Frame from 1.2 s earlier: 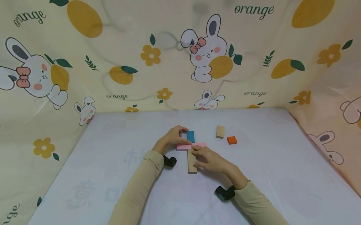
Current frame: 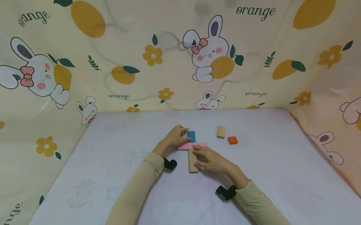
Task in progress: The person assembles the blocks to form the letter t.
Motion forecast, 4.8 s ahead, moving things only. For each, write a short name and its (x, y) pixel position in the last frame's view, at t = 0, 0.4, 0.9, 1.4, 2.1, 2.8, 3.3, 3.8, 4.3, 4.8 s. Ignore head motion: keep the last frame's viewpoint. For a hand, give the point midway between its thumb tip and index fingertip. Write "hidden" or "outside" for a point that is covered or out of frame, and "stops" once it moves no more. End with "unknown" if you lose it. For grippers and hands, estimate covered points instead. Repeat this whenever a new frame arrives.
left hand: (195, 134) (193, 136) (193, 139) (195, 145) (198, 153) (199, 156) unknown
right hand: (199, 158) (199, 156) (204, 153) (212, 149) (224, 147) (233, 144) (237, 140) stops

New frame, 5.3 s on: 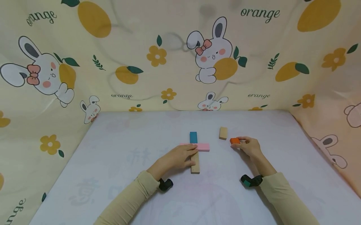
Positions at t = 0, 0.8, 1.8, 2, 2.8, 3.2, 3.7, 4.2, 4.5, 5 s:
orange square block: (235, 141) (234, 143) (230, 145) (230, 146) (226, 151) (223, 154) (219, 157) (215, 161) (213, 162) (211, 164)
right hand: (240, 142) (240, 143) (235, 146) (234, 146) (230, 152) (227, 154) (224, 158) (220, 160) (218, 162) (215, 164)

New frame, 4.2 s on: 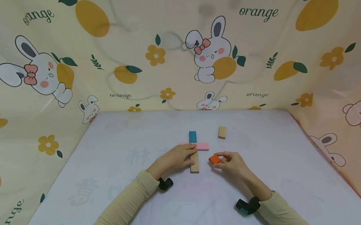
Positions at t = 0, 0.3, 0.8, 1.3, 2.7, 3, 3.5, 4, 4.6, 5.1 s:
orange square block: (214, 160) (213, 161) (210, 163) (207, 167) (202, 176) (201, 177) stops
right hand: (219, 160) (217, 161) (214, 163) (212, 167) (206, 177) (205, 178) (205, 178) (205, 179) (205, 179) (208, 173)

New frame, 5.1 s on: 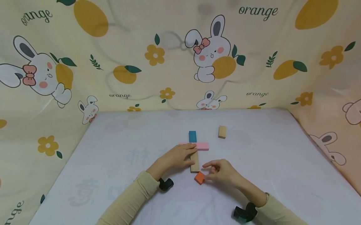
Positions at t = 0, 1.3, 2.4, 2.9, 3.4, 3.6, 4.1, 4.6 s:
right hand: (208, 173) (224, 144) (228, 133) (229, 130) (227, 130) stops

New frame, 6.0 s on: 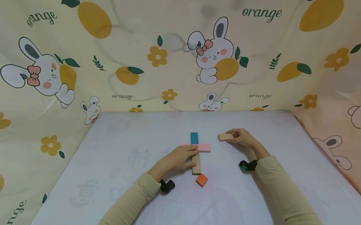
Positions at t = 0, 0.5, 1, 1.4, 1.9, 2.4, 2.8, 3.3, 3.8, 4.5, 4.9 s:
plain wooden block: (226, 137) (226, 137) (225, 138) (225, 140) (225, 143) (223, 145) (223, 147) (222, 150) (221, 153) (219, 157) (218, 161)
right hand: (231, 137) (231, 138) (231, 139) (231, 141) (231, 144) (230, 147) (230, 149) (229, 151) (227, 154) (226, 159) (225, 163)

